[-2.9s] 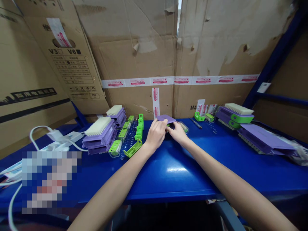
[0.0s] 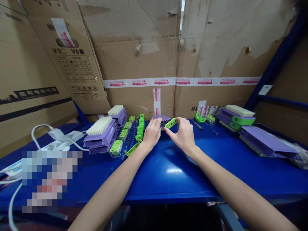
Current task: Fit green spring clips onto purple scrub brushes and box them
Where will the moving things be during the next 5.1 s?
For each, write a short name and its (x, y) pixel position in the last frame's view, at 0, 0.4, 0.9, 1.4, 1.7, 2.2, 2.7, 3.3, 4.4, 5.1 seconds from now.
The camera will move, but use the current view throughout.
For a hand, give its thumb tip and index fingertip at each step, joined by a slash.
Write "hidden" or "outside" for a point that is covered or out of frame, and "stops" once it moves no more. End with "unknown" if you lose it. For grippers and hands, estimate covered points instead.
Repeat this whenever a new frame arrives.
purple scrub brush with green end: (163, 120) (165, 120) (166, 120) (166, 121) (167, 121) (167, 121) (171, 125) (168, 123) (165, 122) (166, 122)
green spring clip: (171, 123) (169, 127) (169, 124) (167, 127) (167, 126) (167, 126) (171, 128) (168, 122) (165, 121) (166, 122)
clear plastic cap: (186, 131) (186, 131) (186, 131) (186, 131) (186, 131) (186, 131) (186, 131) (186, 131) (186, 125) (183, 130)
left hand: (160, 127)/(162, 119) (159, 129)/(164, 120) (161, 128)/(165, 120) (162, 129)/(166, 120) (162, 129)/(165, 120) (162, 129)/(166, 120) (167, 131)/(169, 123) (165, 128)/(164, 120) stops
right hand: (166, 127)/(175, 120) (164, 130)/(176, 126) (167, 128)/(176, 124) (171, 128)/(168, 127) (171, 127)/(168, 124) (172, 127)/(169, 125) (172, 124)/(172, 121) (180, 119)/(179, 117) (188, 116)/(183, 119) (181, 123)/(185, 126)

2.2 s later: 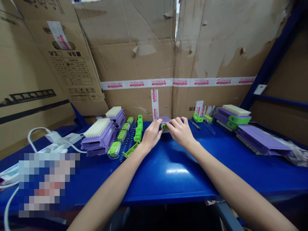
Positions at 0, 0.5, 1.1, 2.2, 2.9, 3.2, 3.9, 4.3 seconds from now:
small green brush head with white bristles: hidden hidden hidden (184, 122) (185, 125) (181, 124) (170, 123) (163, 125)
right hand: (170, 127)/(167, 125) (170, 124)/(170, 121) (178, 119)/(177, 117) (185, 116)/(181, 119) (179, 123)/(183, 126) (184, 121)/(185, 124) (170, 123)/(172, 118) (161, 129)/(161, 125)

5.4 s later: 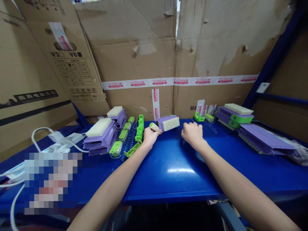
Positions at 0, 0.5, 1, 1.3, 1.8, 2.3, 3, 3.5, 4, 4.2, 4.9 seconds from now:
purple scrub brush with green end: (169, 123) (173, 120) (176, 124) (177, 124) (177, 124) (175, 124) (179, 124) stops
small green brush head with white bristles: (154, 127) (156, 125) (156, 123) (156, 122) (158, 124) (158, 124) (162, 127) stops
left hand: (164, 130)/(160, 129) (166, 128)/(164, 126) (163, 122)/(165, 124) (160, 121)/(158, 122) (161, 120)/(159, 119) (160, 121)/(159, 118) (171, 135)/(164, 121) (169, 135)/(162, 120) (168, 133)/(162, 119) (166, 133)/(161, 120) (165, 132)/(164, 124)
right hand: (185, 129)/(185, 129) (185, 113)/(182, 114) (188, 113)/(182, 119) (189, 114)/(182, 119) (189, 114)/(183, 119) (186, 117)/(182, 121) (188, 115)/(185, 120) (188, 115)/(184, 120) (191, 114)/(185, 119) (191, 113)/(186, 119) (192, 112)/(188, 119)

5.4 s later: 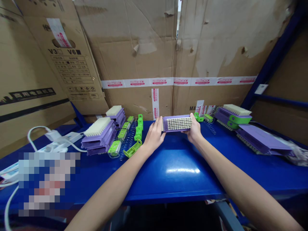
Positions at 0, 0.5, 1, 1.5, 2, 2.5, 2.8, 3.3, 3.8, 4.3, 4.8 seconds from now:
purple scrub brush with green end: (178, 123) (180, 121) (174, 125) (171, 122) (174, 129) (173, 128) (174, 130) (185, 131) (182, 133) stops
small green brush head with white bristles: (162, 124) (163, 120) (160, 128) (158, 127) (160, 127) (162, 127) (163, 127) (166, 131) stops
clear plastic cap: hidden hidden hidden (185, 126) (188, 115) (181, 114) (181, 116) (170, 125) (161, 129) (165, 134) (165, 133)
left hand: (164, 132)/(164, 116) (168, 130)/(160, 119) (168, 133)/(161, 119) (165, 132)/(158, 120) (167, 136)/(163, 121) (164, 135)/(165, 122) (167, 135)/(164, 124) (171, 132)/(166, 116) (169, 136)/(161, 126) (174, 142)/(166, 130) (171, 140)/(170, 123)
right hand: (191, 114)/(186, 119) (195, 113)/(189, 117) (186, 114)/(180, 120) (186, 123)/(188, 120) (187, 115)/(194, 106) (180, 117)/(187, 106) (180, 118)/(186, 108) (168, 125)/(170, 113) (191, 119)/(192, 123) (193, 117)/(186, 121) (193, 118)/(188, 119)

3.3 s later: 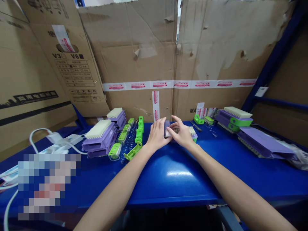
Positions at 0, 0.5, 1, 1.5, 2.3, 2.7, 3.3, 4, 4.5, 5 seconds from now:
purple scrub brush with green end: (185, 133) (183, 136) (182, 135) (182, 133) (179, 131) (178, 131) (174, 132) (178, 137) (176, 137) (173, 130)
small green brush head with white bristles: (166, 133) (169, 137) (168, 137) (167, 135) (162, 130) (161, 128) (162, 126) (166, 124) (164, 126) hidden
clear plastic cap: (171, 127) (162, 131) (165, 137) (166, 135) (161, 130) (160, 128) (161, 126) (165, 123) (163, 126) hidden
left hand: (171, 135)/(166, 119) (170, 138)/(162, 129) (174, 145)/(167, 132) (171, 143)/(170, 126) (174, 140)/(160, 116) (172, 138)/(159, 118) (163, 132)/(164, 118) (172, 132)/(166, 121) (168, 128)/(162, 121) (176, 131)/(169, 125)
right hand: (168, 128)/(171, 116) (191, 122)/(192, 126) (193, 119)/(186, 123) (194, 120)/(188, 121) (189, 122)/(185, 121) (187, 123)/(182, 123) (178, 124)/(175, 127) (178, 128)/(175, 130) (179, 130)/(177, 129) (174, 127)/(175, 118)

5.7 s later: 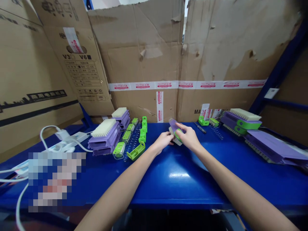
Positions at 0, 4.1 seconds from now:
purple scrub brush with green end: (176, 132) (255, 135)
purple scrub brush with open ends: (275, 148) (174, 140)
left hand: (175, 136)/(178, 135) (175, 129)/(173, 135)
right hand: (176, 131)/(174, 123) (238, 131)/(243, 129)

